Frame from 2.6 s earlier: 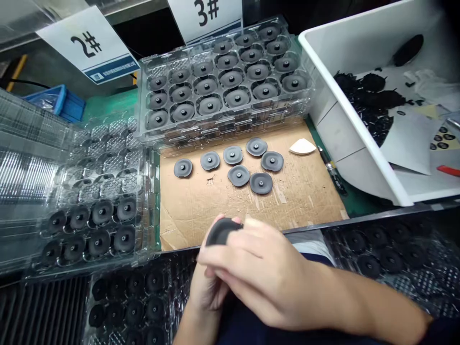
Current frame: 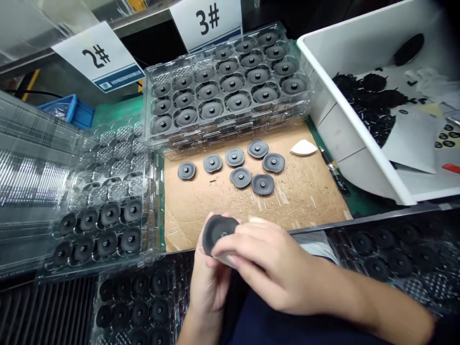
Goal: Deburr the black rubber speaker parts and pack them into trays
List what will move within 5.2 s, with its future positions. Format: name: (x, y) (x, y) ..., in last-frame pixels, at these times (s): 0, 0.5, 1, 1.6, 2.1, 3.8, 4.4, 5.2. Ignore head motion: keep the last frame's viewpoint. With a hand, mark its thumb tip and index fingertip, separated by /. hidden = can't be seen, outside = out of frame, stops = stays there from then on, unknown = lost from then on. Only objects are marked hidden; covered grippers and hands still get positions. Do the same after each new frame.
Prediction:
black rubber speaker disc: (222, 237) (232, 245) (199, 253) (161, 262) (200, 251) hidden hidden hidden
black rubber speaker disc: hidden hidden hidden hidden hidden outside (275, 175) (163, 232)
white triangular sponge pad: (226, 259) (247, 238) (172, 264) (197, 211) stops
left hand: (223, 245)/(220, 214) (232, 260)/(226, 220) unknown
right hand: (225, 248)/(207, 249) (251, 243)/(234, 241) (182, 260)/(175, 264) (212, 228)/(200, 225) (220, 252)/(209, 246) (283, 83)/(285, 64) (279, 178)/(273, 160) (197, 210)/(199, 198)

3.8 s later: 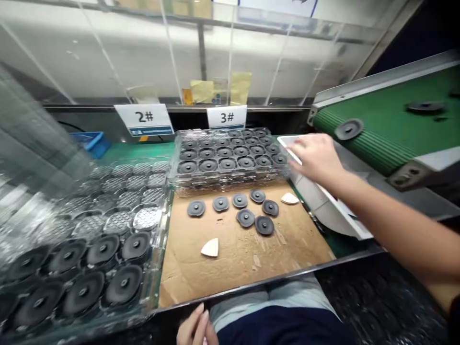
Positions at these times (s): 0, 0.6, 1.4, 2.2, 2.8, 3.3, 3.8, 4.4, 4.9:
black rubber speaker disc: (349, 129) (298, 204) (198, 256) (221, 255) (266, 238) (275, 251) (245, 249) (241, 253) (255, 249)
white triangular sponge pad: (211, 248) (211, 248) (211, 248) (227, 278) (259, 244) (266, 226) (252, 253) (247, 256) (250, 261)
right hand: (286, 160)/(286, 152) (294, 211)/(284, 201) (218, 242)/(215, 234) (223, 272)/(209, 270) (276, 250)/(258, 252) (269, 226)/(258, 223) (255, 264)/(246, 251) (256, 260)/(248, 256) (261, 266)/(244, 269)

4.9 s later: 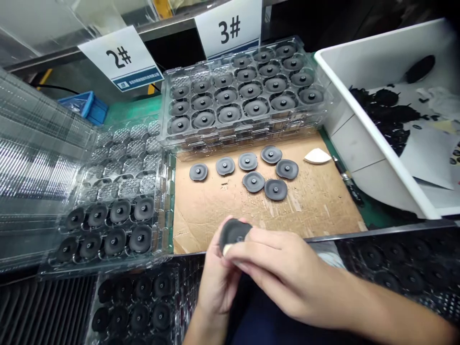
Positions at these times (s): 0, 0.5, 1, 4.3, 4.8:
black rubber speaker disc: (237, 240) (251, 242) hidden hidden (239, 260)
white triangular sponge pad: (230, 252) (253, 218) (240, 208) (229, 241) (231, 214)
left hand: (236, 244)/(233, 217) (250, 253)/(242, 216) unknown
right hand: (241, 263)/(219, 264) (271, 233)/(253, 237) (250, 216)/(232, 210) (249, 252)/(230, 253) (235, 213)/(218, 213)

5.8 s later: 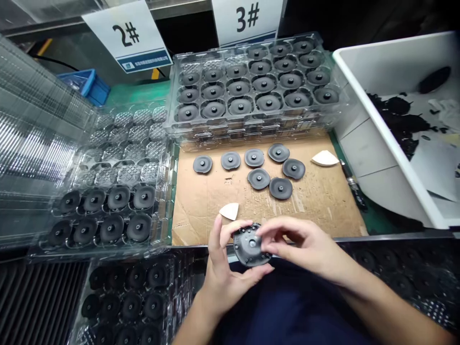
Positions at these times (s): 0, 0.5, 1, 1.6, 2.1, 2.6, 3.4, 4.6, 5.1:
black rubber speaker disc: (252, 244) (272, 263) (282, 261) (283, 261) (287, 270) (279, 259) (127, 173) (146, 169) (146, 169)
left hand: (266, 269)/(215, 218) (290, 296)/(241, 213) (300, 298)/(257, 210) (301, 296)/(263, 211) (307, 319)/(267, 215) (293, 306)/(256, 219) (126, 176)/(128, 175) unknown
right hand: (265, 247)/(256, 238) (287, 275)/(281, 272) (298, 275)/(294, 269) (297, 273)/(294, 263) (307, 292)/(301, 278) (317, 274)/(306, 266) (266, 228)/(263, 230) unknown

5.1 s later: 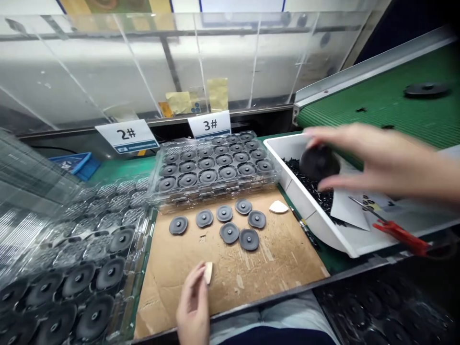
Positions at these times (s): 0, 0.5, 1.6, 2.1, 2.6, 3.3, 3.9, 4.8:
black rubber speaker disc: (320, 163) (225, 305) (202, 299) (238, 302) (226, 300) (210, 297) (232, 303) (236, 304)
white triangular sponge pad: (208, 272) (208, 272) (202, 320) (233, 267) (221, 264) (206, 316) (231, 276) hidden
left hand: (207, 280)/(206, 270) (213, 315)/(223, 275) (204, 308)/(207, 273) (228, 309)/(230, 269) unknown
right hand: (328, 179)/(309, 149) outside/(217, 276) (203, 314)/(184, 311) (248, 289)/(231, 285) (230, 269)/(215, 269) (212, 312)/(194, 309) (254, 271)/(235, 273) (253, 305)/(246, 311)

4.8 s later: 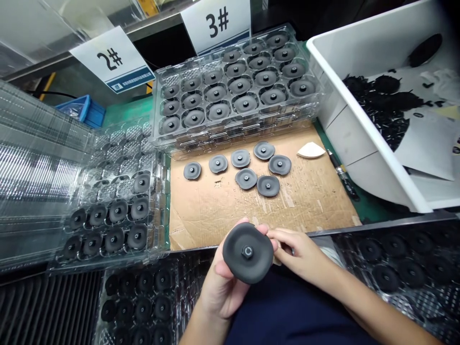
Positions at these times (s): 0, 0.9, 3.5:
black rubber speaker disc: (248, 253) (241, 236) (235, 237)
white triangular sponge pad: hidden (247, 229) (208, 248)
left hand: (224, 268)/(246, 225) (225, 248)/(233, 215) (228, 233)/(249, 232)
right hand: (267, 244)/(259, 247) (260, 230)/(241, 228) (219, 247)/(207, 253)

